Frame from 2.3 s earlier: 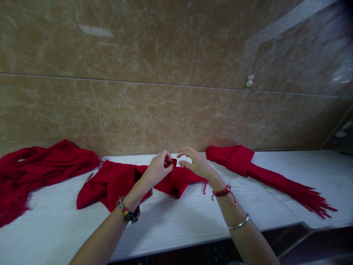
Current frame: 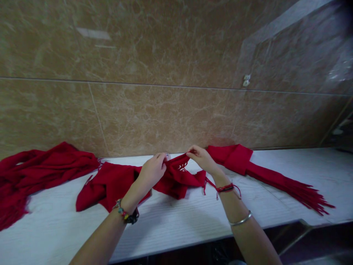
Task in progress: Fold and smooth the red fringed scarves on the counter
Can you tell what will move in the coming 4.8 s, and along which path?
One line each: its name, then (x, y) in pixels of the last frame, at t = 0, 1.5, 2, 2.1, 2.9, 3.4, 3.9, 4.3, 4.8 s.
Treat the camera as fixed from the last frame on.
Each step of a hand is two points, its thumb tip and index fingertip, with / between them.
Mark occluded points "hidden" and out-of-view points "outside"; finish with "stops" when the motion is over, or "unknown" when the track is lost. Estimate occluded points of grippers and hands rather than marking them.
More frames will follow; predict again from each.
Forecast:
red fringed scarf: (132, 179) (143, 187) (142, 184) (142, 183) (141, 183) (140, 182) (144, 185) (169, 191) (172, 188)
left hand: (163, 164)/(167, 162) (179, 170)/(185, 169) (180, 170)/(183, 172) (178, 170)/(181, 172) (172, 175)/(177, 177) (174, 172)/(177, 175) (183, 179)/(178, 174) (174, 172)/(177, 174) (170, 166)/(172, 164)
right hand: (186, 154)/(186, 156) (192, 156)/(188, 157) (184, 173)/(182, 171) (186, 170)/(185, 171) (191, 169)/(188, 172) (185, 174)/(184, 176) (190, 166)/(190, 170) (194, 161)/(195, 164) (180, 163)/(179, 166)

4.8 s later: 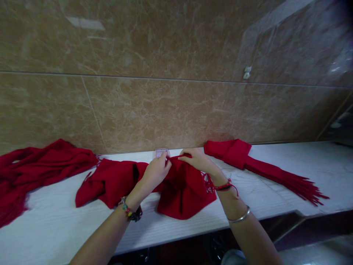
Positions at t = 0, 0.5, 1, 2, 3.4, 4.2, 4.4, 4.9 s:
red fringed scarf: (171, 183) (171, 178) (174, 165) (162, 186) (163, 183) (166, 180) stops
left hand: (168, 161)/(170, 160) (160, 162)/(162, 159) (139, 151)/(140, 148) (159, 167)/(158, 168) (159, 161)/(159, 164) (156, 164)/(153, 167) (151, 160)/(152, 164) (146, 162)/(149, 166)
right hand: (179, 158)/(178, 161) (184, 151)/(185, 157) (194, 145)/(196, 152) (171, 168)/(173, 171) (163, 170)/(164, 169) (167, 157)/(167, 161) (169, 158)/(169, 160) (170, 161)/(172, 164)

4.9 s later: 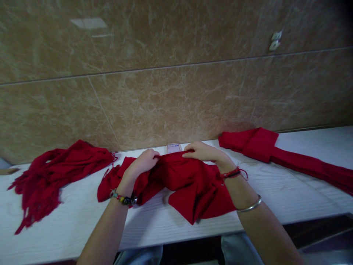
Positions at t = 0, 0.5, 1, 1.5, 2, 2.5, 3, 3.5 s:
red fringed scarf: (179, 179) (179, 184) (183, 185) (185, 183) (184, 183) (189, 181) (186, 182) (191, 178)
left hand: (157, 159)/(161, 162) (168, 162)/(167, 168) (171, 163)/(171, 166) (160, 165)/(164, 168) (159, 158)/(164, 160) (157, 158)/(161, 160) (173, 167)/(174, 162) (161, 157)/(166, 154)
right hand: (182, 157)/(184, 160) (174, 170)/(175, 168) (180, 166)/(177, 161) (193, 155)/(193, 157) (179, 154)/(177, 153) (189, 142)/(186, 145) (194, 137)/(194, 143) (206, 130)/(204, 135)

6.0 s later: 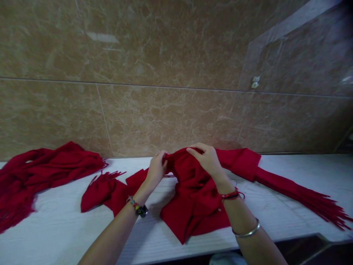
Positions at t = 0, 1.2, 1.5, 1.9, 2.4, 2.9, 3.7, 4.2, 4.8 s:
red fringed scarf: (188, 191) (183, 198) (195, 189) (181, 193) (182, 191) (202, 193) (194, 190) (191, 188) (187, 196)
left hand: (166, 160)/(170, 157) (166, 161)/(171, 159) (145, 158)/(150, 155) (160, 163)/(163, 163) (153, 166)/(161, 159) (134, 168)/(136, 158) (138, 162)/(135, 153) (151, 161)/(157, 157) (153, 167)/(158, 170)
right hand: (188, 149)/(186, 150) (192, 145)/(191, 146) (222, 136)/(220, 137) (177, 166)/(174, 156) (183, 151)/(182, 153) (226, 137)/(224, 140) (195, 146)/(194, 148) (206, 138)/(203, 140) (185, 160)/(184, 151)

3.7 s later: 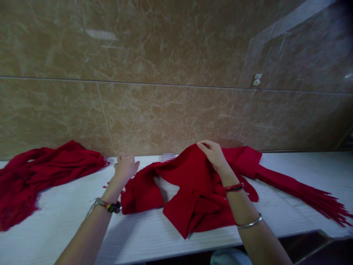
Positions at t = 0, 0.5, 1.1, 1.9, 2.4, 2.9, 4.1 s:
red fringed scarf: (196, 188) (193, 185) (188, 193) (205, 187) (193, 193) (199, 187) (195, 197)
left hand: (139, 161)/(136, 151) (152, 159)/(158, 155) (154, 165)/(160, 168) (126, 158)/(132, 155) (176, 163)/(178, 157) (178, 165)/(173, 160) (171, 156)/(172, 157)
right hand: (197, 143)/(196, 146) (208, 135)/(205, 138) (186, 158)/(186, 149) (227, 140)/(228, 143) (180, 151)/(179, 154) (206, 134)/(206, 136) (174, 162)/(171, 158)

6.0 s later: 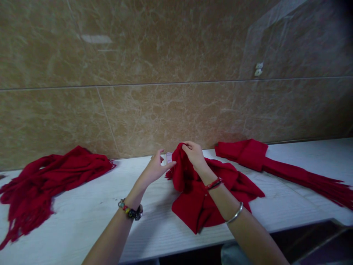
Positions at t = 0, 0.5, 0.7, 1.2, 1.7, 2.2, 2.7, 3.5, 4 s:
red fringed scarf: (199, 191) (202, 188) (201, 187) (203, 189) (205, 189) (205, 190) (207, 193) (209, 195) (208, 190)
left hand: (173, 162)/(165, 150) (174, 159)/(170, 146) (161, 155)/(160, 145) (161, 152)/(163, 151) (180, 162)/(178, 157) (176, 160)/(175, 157) (185, 163)/(181, 161) (178, 168)/(178, 165) (174, 156)/(173, 163)
right hand: (181, 146)/(179, 145) (188, 142)/(186, 142) (200, 138)/(198, 138) (197, 144)/(196, 135) (185, 152)/(184, 149) (193, 153)/(191, 151) (190, 157)/(183, 153) (189, 173)/(192, 175) (194, 144)/(199, 146)

